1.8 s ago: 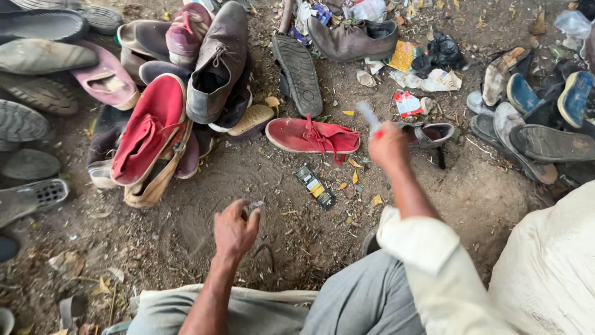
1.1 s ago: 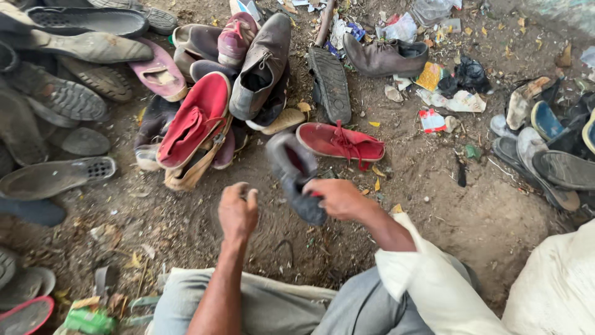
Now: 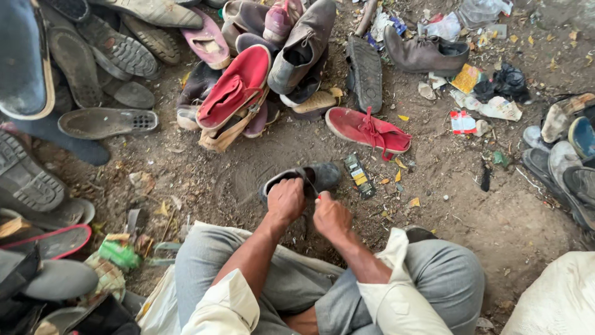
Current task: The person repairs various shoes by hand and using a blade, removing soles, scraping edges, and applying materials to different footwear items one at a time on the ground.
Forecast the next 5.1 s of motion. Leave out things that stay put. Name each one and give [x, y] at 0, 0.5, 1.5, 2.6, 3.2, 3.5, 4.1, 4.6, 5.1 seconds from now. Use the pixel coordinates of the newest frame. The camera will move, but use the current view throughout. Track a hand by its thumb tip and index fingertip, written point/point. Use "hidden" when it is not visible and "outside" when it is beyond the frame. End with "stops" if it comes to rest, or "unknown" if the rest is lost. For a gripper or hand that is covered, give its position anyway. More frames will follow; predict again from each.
red-handled knife: [314, 191] [316, 196] [313, 202] [300, 209] [305, 211] [303, 210] [300, 206] [301, 198] [303, 202]
small dark grey shoe: [302, 182] [301, 179] [300, 176] [297, 174] [296, 175] [294, 173] [294, 174] [288, 174] [290, 179]
left hand: [301, 191]/[299, 189] [303, 195]/[301, 190] [307, 190]/[301, 190] [304, 184]/[297, 187] [305, 185]/[298, 186] [298, 194]/[296, 193] [294, 183]/[287, 178] [299, 177]/[286, 171] [302, 188]/[300, 185]
right hand: [318, 199]/[321, 200] [320, 207]/[321, 212] [314, 206]/[315, 208] [302, 217]/[297, 221] [302, 215]/[297, 216] [297, 213]/[299, 212] [300, 206]/[297, 209] [302, 201]/[302, 200] [301, 200]/[302, 203]

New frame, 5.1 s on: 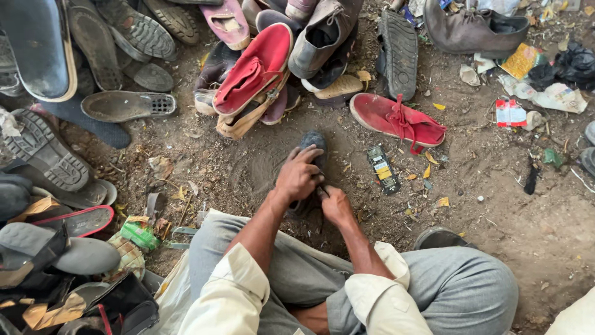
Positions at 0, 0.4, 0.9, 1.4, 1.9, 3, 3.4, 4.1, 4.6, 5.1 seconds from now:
red-handled knife: [323, 192] [323, 203] [319, 218] [313, 218] [329, 207] [333, 207] [328, 206] [322, 209] [324, 200] [337, 193]
small dark grey shoe: [307, 169] [308, 166] [310, 170] [311, 169] [293, 171] [295, 165] [293, 165] [293, 164] [292, 168] [291, 188]
left hand: [321, 179]/[318, 175] [320, 176]/[315, 176] [323, 173]/[319, 173] [323, 168]/[320, 166] [311, 161]/[301, 167] [315, 172]/[315, 174] [317, 176]/[314, 176] [319, 168]/[315, 171] [323, 164]/[318, 164] [332, 180]/[320, 148]
right hand: [321, 190]/[322, 193] [323, 209]/[327, 217] [323, 228]/[326, 234] [317, 228]/[318, 230] [330, 208]/[334, 204] [338, 209]/[337, 219] [333, 211]/[331, 221] [325, 215]/[323, 221] [321, 203]/[316, 206] [337, 194]/[342, 199]

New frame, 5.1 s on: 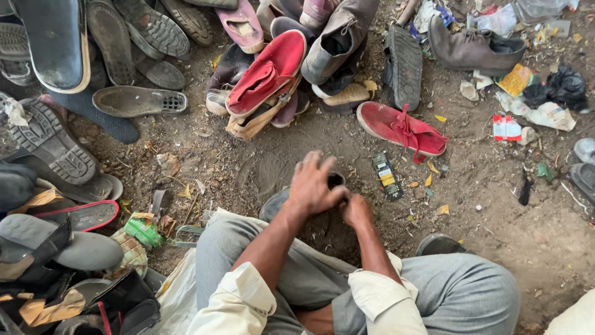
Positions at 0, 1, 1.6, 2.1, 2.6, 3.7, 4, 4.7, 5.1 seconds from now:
red-handled knife: [342, 203] hidden [335, 208] [330, 211] hidden hidden hidden [330, 202] [321, 209]
small dark grey shoe: [301, 195] [296, 197] [298, 199] [299, 199] [298, 198] [298, 192] [299, 192] [311, 194] [312, 185]
left hand: [342, 190]/[332, 158] [336, 176]/[331, 172] [337, 177]/[330, 177] [333, 176]/[330, 175] [337, 180]/[330, 178] [326, 170]/[328, 167] [329, 167]/[328, 163] [331, 170]/[330, 167] [328, 163]/[323, 158]
right hand: [343, 204]/[346, 209] [339, 201]/[336, 200] [333, 206]/[332, 202] [326, 209]/[330, 211] [323, 209]/[324, 211] [329, 200]/[329, 196] [329, 204]/[329, 201] [331, 205]/[329, 203] [324, 212]/[329, 218]

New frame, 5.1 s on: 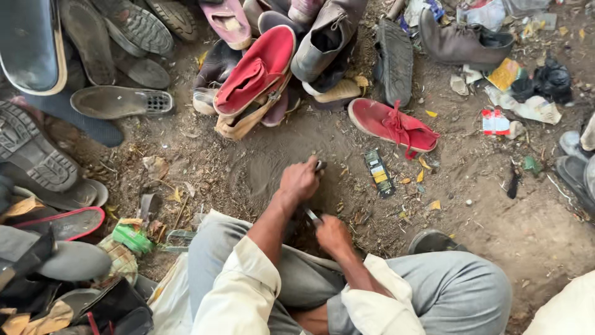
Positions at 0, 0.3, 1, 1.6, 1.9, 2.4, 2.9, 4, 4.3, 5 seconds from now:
red-handled knife: [313, 217] [310, 236] [324, 204] [324, 228] [318, 232] [314, 244] [328, 213] [336, 204] [329, 216] [333, 195]
small dark grey shoe: [304, 194] [306, 198] [306, 187] [310, 180] [311, 177] [308, 185] [297, 178] [292, 184] [292, 180] [293, 193]
left hand: [320, 171]/[315, 165] [324, 173]/[316, 167] [316, 174]/[299, 159] [321, 169]/[301, 152] [319, 168]/[302, 152] [319, 166]/[296, 149] [297, 160]/[266, 160] [332, 187]/[321, 176] [331, 187]/[322, 177] [333, 182]/[327, 163]
right hand: [317, 220]/[322, 225] [317, 240]/[316, 240] [323, 204]/[328, 210] [326, 230]/[331, 239] [320, 238]/[324, 244] [315, 251]/[318, 258] [327, 211]/[330, 218] [336, 206]/[340, 211] [331, 225]/[335, 235] [331, 194]/[335, 196]

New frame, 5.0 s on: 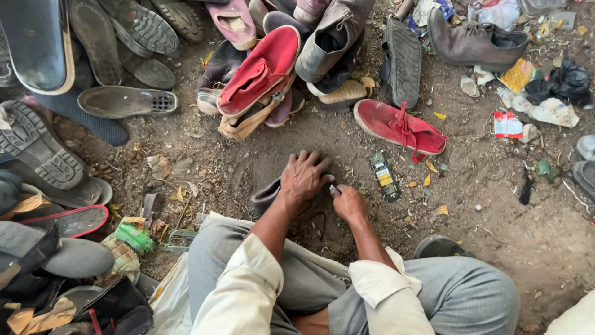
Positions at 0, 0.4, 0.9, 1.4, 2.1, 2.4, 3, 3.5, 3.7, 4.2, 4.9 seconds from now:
red-handled knife: [334, 190] [329, 203] [323, 200] [326, 202] [314, 204] [317, 209] [331, 222] [337, 197] [337, 193] [330, 183] [333, 188]
small dark grey shoe: [293, 189] [293, 185] [293, 188] [297, 192] [295, 186] [297, 184] [295, 191] [158, 161] hidden hidden hidden
brown shoe sole: hidden hidden hidden hidden hidden hidden hidden [298, 195] [298, 195] [295, 189] [305, 185]
reddish insole: hidden hidden hidden hidden hidden hidden hidden [299, 191] [299, 191] [299, 183] [308, 179]
left hand: [333, 178]/[327, 158] [331, 173]/[325, 153] [322, 169]/[318, 158] [329, 176]/[318, 161] [328, 180]/[318, 153] [328, 180]/[320, 151] [303, 179]/[295, 163] [145, 168]/[143, 153] [111, 219]/[103, 204] [313, 197]/[297, 181] [314, 194]/[304, 171]
right hand: [332, 190]/[336, 192] [331, 208]/[334, 214] [321, 202]/[326, 205] [324, 201]/[328, 206] [317, 209]/[319, 219] [321, 218]/[323, 225] [339, 232]/[342, 236] [341, 207]/[343, 208] [342, 204]/[341, 201] [337, 198]/[332, 191] [338, 201]/[336, 202]

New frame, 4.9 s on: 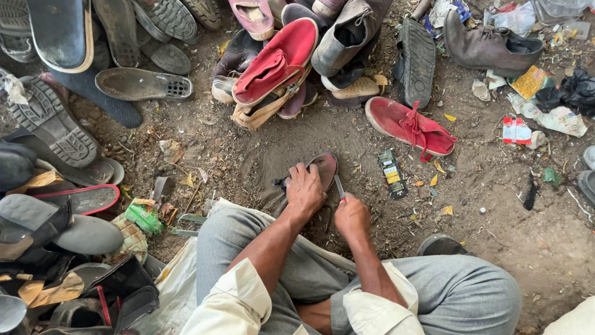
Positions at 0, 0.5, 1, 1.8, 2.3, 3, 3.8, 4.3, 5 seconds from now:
red-handled knife: [339, 189] [338, 181] [337, 185] [336, 190] [399, 190] [425, 123] [428, 138] [409, 158] [346, 179]
brown shoe sole: [311, 184] [311, 182] [313, 191] [313, 191] [314, 206] hidden hidden hidden hidden
reddish insole: [315, 179] [314, 172] [286, 151] hidden hidden hidden hidden hidden hidden
black strapped sandal: hidden hidden hidden hidden hidden hidden [398, 144] [311, 186] [312, 184]
left hand: [321, 192]/[312, 170] [327, 183]/[314, 178] [292, 152]/[292, 161] [242, 243]/[239, 236] [309, 206]/[314, 214] [340, 170]/[330, 181] [345, 155]/[335, 133] [328, 179]/[317, 164] [333, 194]/[327, 186]
right hand: [344, 201]/[342, 203] [341, 195]/[338, 187] [345, 201]/[342, 197] [329, 208]/[339, 199] [387, 203]/[394, 200] [411, 133]/[416, 136] [433, 153]/[415, 158] [401, 174]/[398, 178] [352, 190]/[351, 194]

